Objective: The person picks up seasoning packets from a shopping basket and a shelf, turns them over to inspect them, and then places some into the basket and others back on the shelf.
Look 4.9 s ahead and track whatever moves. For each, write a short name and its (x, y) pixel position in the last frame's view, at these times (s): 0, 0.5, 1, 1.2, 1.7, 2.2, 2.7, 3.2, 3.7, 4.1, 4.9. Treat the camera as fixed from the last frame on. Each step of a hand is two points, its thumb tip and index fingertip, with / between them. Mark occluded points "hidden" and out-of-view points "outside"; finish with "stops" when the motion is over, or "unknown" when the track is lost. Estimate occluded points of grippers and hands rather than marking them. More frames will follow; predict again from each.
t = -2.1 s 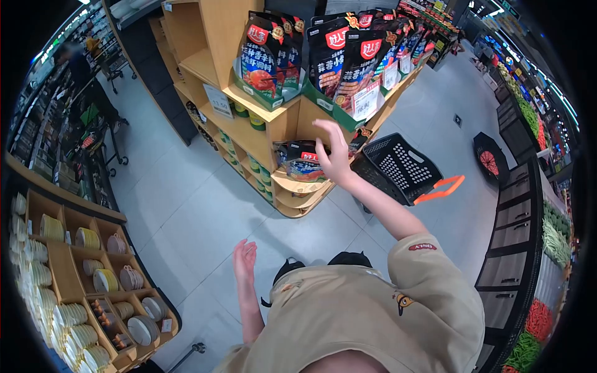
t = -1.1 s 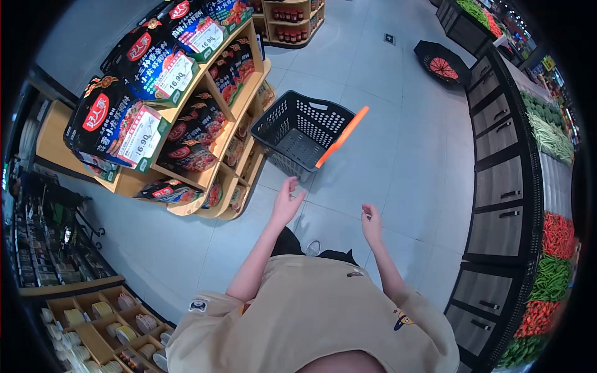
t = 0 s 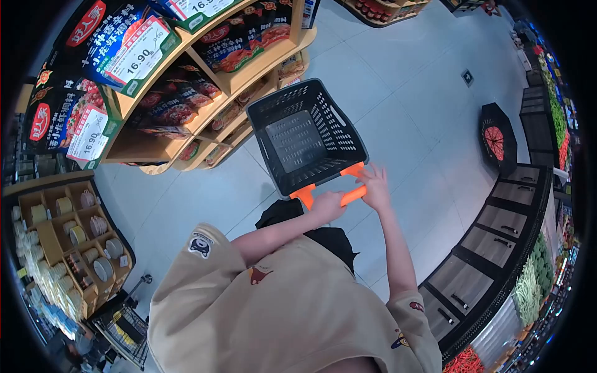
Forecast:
black shopping basket with orange handle: (306, 138) (318, 156) (358, 154) (377, 147) (389, 112) (376, 90) (384, 65) (383, 23) stops
black-blue seasoning packet with green bottom: hidden hidden hidden hidden hidden (230, 51) (230, 51) (230, 51) (230, 51) (230, 54) (298, 57)
left hand: (346, 206)/(343, 200) (321, 232)/(310, 228) (318, 168)/(311, 158) (330, 169)/(321, 155) (267, 238)/(269, 242) (246, 173)/(247, 175) (267, 184)/(268, 186) (269, 140)/(269, 142) (276, 189)/(277, 189) (311, 225)/(312, 225) (288, 91)/(273, 81)
right hand: (370, 186)/(365, 176) (334, 241)/(338, 233) (330, 205)/(333, 199) (361, 186)/(362, 185) (430, 148)/(426, 155) (442, 121)/(439, 124) (428, 118)/(430, 123) (367, 32)/(364, 31) (256, 36)/(256, 34) (236, 43)/(243, 35) (312, 19)/(299, 23)

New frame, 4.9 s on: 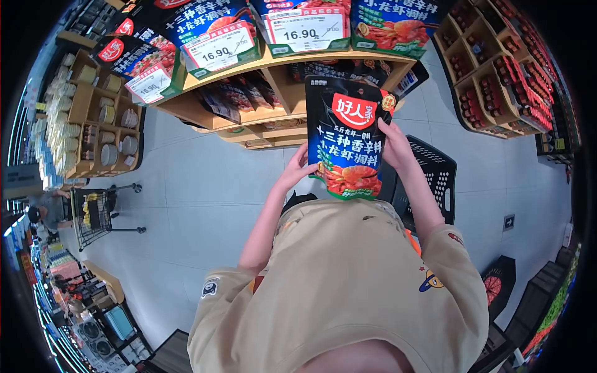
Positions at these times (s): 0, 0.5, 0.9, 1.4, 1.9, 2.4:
black-blue seasoning packet with green bottom: (348, 140) (341, 129) (331, 125) (331, 128) (339, 120) (318, 131)
left hand: (318, 165)/(315, 144) (320, 153)/(324, 161) (305, 150)/(312, 159) (301, 153)/(312, 160) (326, 157)/(304, 130) (297, 145)/(321, 136)
right hand: (380, 118)/(368, 112) (377, 151)/(364, 145) (354, 170)/(353, 156) (348, 174)/(345, 159) (347, 170)/(351, 159) (319, 206)/(308, 185)

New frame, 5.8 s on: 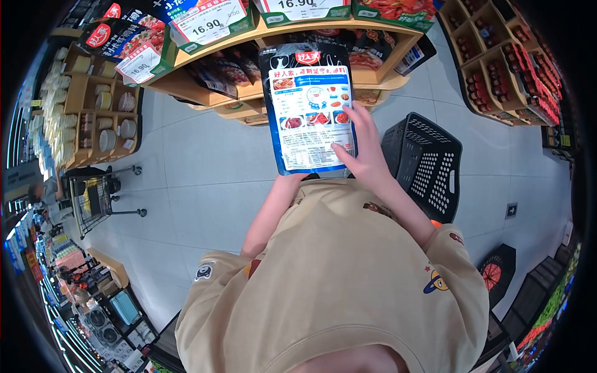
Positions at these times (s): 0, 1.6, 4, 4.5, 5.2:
black-blue seasoning packet with green bottom: (310, 109) (312, 108) (320, 99) (313, 113) (263, 125)
right hand: (340, 144)/(349, 112) (348, 150)/(351, 115) (358, 135)/(362, 108) (329, 128)/(326, 126) (322, 76)/(318, 76)

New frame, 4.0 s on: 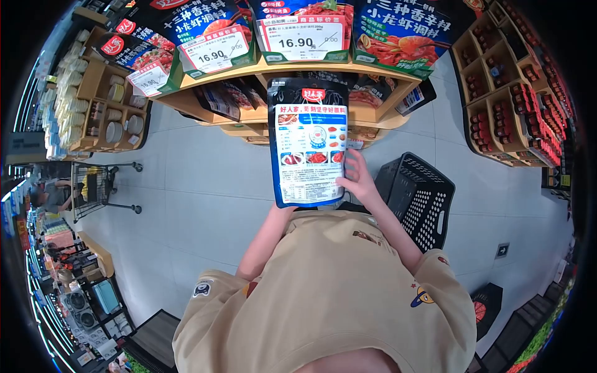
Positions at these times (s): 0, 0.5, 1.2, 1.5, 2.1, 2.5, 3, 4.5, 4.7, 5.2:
black-blue seasoning packet with green bottom: (309, 142) (302, 152) (255, 157) (240, 167) (238, 169) (251, 156) (254, 146) (296, 207) (325, 210) (427, 209)
black-blue seasoning packet with green bottom: hidden (323, 85) (323, 85) (328, 85) (326, 96) (347, 136) (292, 155) (299, 203) (327, 205) (433, 205)
left hand: (286, 158)/(311, 151) (296, 179)/(286, 153) (231, 160)/(250, 159) (217, 176)/(236, 171) (217, 180)/(233, 173) (228, 162)/(247, 158) (254, 150)/(276, 153) (285, 197)/(301, 192) (305, 195)/(319, 185) (317, 198)/(318, 193)
right hand: (340, 180)/(349, 153) (314, 169)/(313, 165) (317, 115)/(314, 114) (334, 89)/(348, 86) (332, 103)/(337, 100) (373, 141)/(373, 134) (315, 146)/(318, 141) (333, 207)/(331, 200) (360, 219)/(354, 210) (440, 223)/(440, 219)

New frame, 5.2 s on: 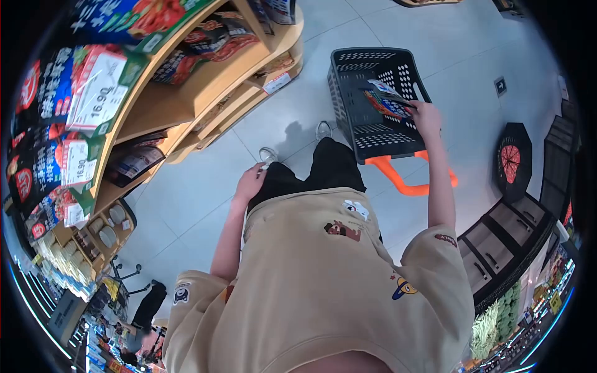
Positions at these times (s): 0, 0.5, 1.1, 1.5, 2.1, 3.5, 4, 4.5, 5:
black-blue seasoning packet with green bottom: (387, 101) (379, 112) (356, 114) hidden hidden hidden hidden hidden hidden
black-blue seasoning packet with green bottom: (390, 95) (380, 108) (356, 110) hidden hidden hidden hidden hidden hidden
black-blue seasoning packet with orange bottom: hidden hidden hidden hidden (132, 166) (195, 164) (208, 159) stops
left hand: (265, 172)/(265, 165) (249, 216)/(252, 213) (250, 217)/(253, 215) (248, 210)/(251, 206) (182, 189)/(183, 186) (176, 206)/(181, 206) (164, 208)/(183, 191) unknown
right hand: (413, 108)/(409, 103) (389, 113)/(389, 114) (362, 125)/(363, 127) (356, 126)/(356, 127) (333, 128)/(335, 123) (208, 182)/(205, 175) (210, 187)/(211, 175) unknown

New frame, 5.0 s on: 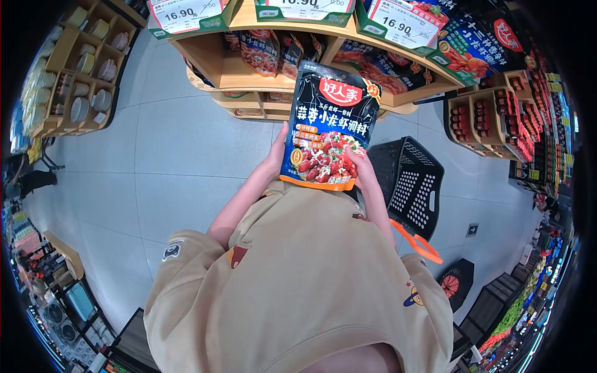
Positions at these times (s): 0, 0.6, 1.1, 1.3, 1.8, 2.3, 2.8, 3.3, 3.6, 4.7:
black-blue seasoning packet with orange bottom: (329, 128) (324, 131) (280, 137) (256, 145) (248, 148) (240, 152) (249, 143) (301, 124) (308, 139) (284, 139)
black-blue seasoning packet with orange bottom: (260, 53) (260, 53) (260, 53) (260, 53) (259, 51) (274, 83) (353, 107) (367, 126) (361, 136) (338, 130)
right hand: (348, 148)/(343, 140) (355, 138)/(342, 137) (309, 114)/(302, 114) (280, 88)/(283, 84) (275, 57)/(279, 60) (296, 69)/(294, 74) (381, 100)/(370, 99) (394, 117)/(384, 115) (392, 119)/(384, 120) (365, 131)/(359, 125)

